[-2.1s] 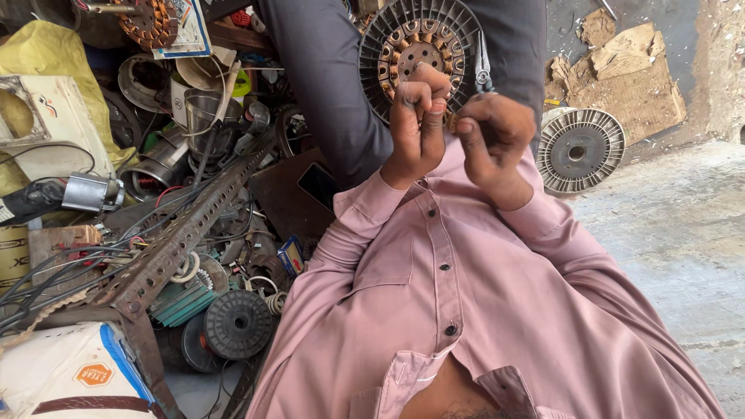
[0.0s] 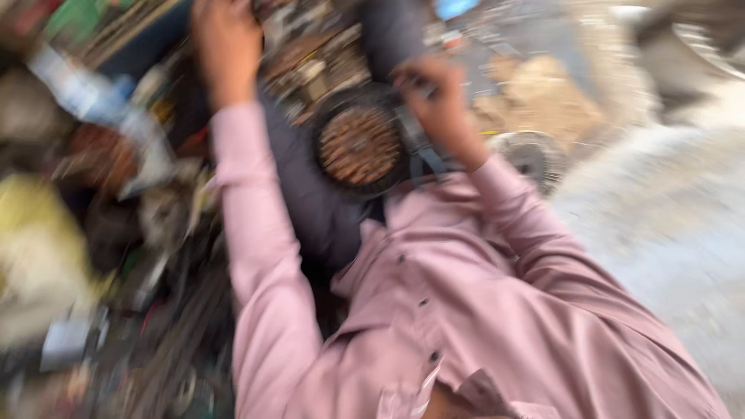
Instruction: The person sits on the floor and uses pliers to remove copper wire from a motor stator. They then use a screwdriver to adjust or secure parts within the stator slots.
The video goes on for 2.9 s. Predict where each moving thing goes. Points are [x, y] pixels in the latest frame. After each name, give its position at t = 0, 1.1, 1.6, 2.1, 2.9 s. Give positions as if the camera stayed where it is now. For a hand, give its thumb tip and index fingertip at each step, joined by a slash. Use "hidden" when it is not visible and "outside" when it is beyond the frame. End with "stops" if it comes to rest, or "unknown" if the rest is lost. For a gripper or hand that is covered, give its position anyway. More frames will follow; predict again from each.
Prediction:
blue-handled needle-nose pliers: [424, 151] [425, 163] [420, 169] [417, 170] [414, 173]
right hand: [402, 81]/[400, 77] [422, 180]/[437, 167] stops

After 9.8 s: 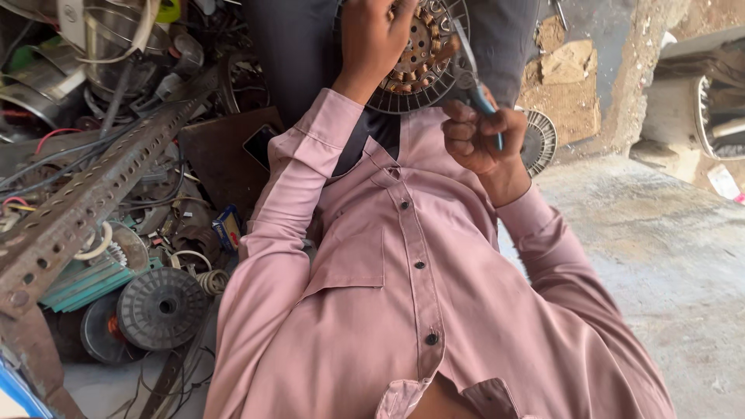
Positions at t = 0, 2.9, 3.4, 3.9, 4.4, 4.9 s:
blue-handled needle-nose pliers: [474, 84] [459, 111] [453, 103] [442, 95] [451, 95] [450, 90]
right hand: [490, 128]/[479, 95] [483, 136]/[470, 126] [466, 132]/[480, 119] [455, 123]/[463, 117] [454, 129]/[461, 116] [454, 123]/[468, 79]

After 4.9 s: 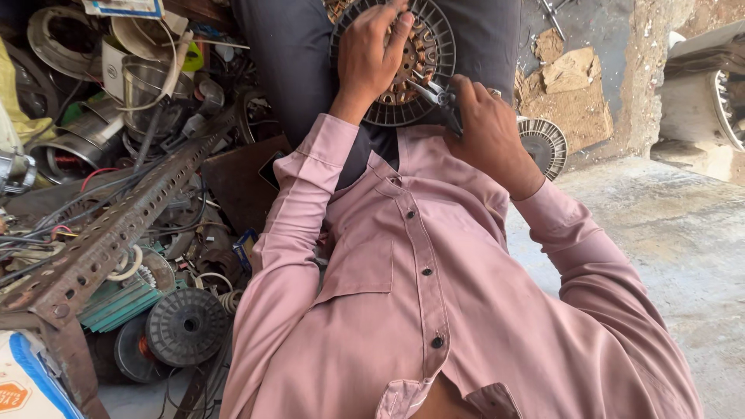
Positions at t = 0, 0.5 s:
right hand: [450, 131]/[458, 88] [462, 136]/[447, 123]

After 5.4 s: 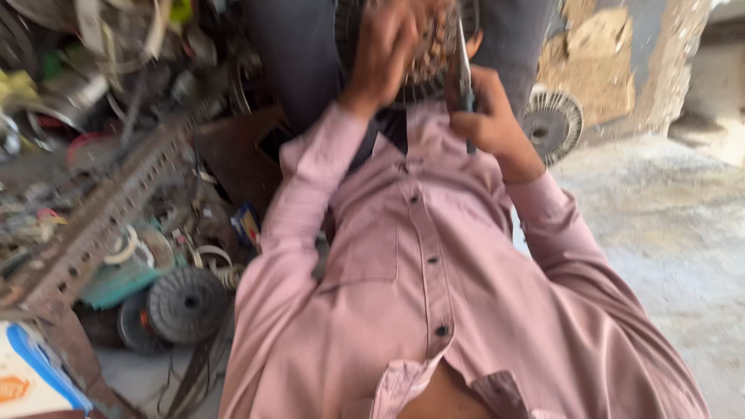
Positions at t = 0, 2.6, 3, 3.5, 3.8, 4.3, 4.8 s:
copper-wound motor stator with shaft: hidden hidden [417, 42] [417, 43] [417, 43] [437, 85] [422, 109]
black ribbed plastic spool: [407, 44] [407, 44] [407, 44] [407, 44] [407, 44] [432, 52] [411, 66]
blue-handled needle-nose pliers: [466, 87] [509, 25] hidden hidden hidden hidden hidden
right hand: [456, 122]/[452, 106] [464, 41]/[467, 13] [515, 41]/[516, 36] [605, 51]/[630, 34] [511, 38]/[521, 14] outside [392, 13]/[399, 11]

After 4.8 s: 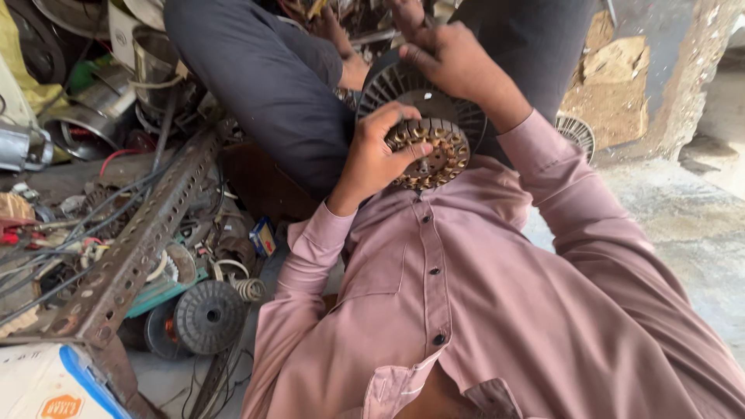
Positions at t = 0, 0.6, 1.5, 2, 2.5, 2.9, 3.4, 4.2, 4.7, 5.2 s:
copper-wound motor stator with shaft: [427, 152] [427, 98] [422, 130] [431, 134] [422, 141] [418, 132] [422, 128] [423, 131] stops
black ribbed plastic spool: [421, 102] [424, 131] stops
left hand: [432, 146]/[418, 120] [425, 127]/[395, 119] [411, 117]/[425, 113] [425, 123]/[435, 119] [370, 40]/[381, 42] [375, 42]/[386, 37] [405, 111]/[412, 105] [418, 114]/[421, 108] [395, 65]/[397, 65] [406, 87]/[420, 80]
right hand: [404, 55]/[412, 52] [477, 94]/[449, 70] [426, 134]/[442, 110] [432, 139]/[456, 115] [431, 143]/[455, 111] [430, 132]/[444, 107] [425, 130]/[460, 96] [427, 131]/[444, 110] [428, 131]/[445, 101] [443, 130]/[447, 108]

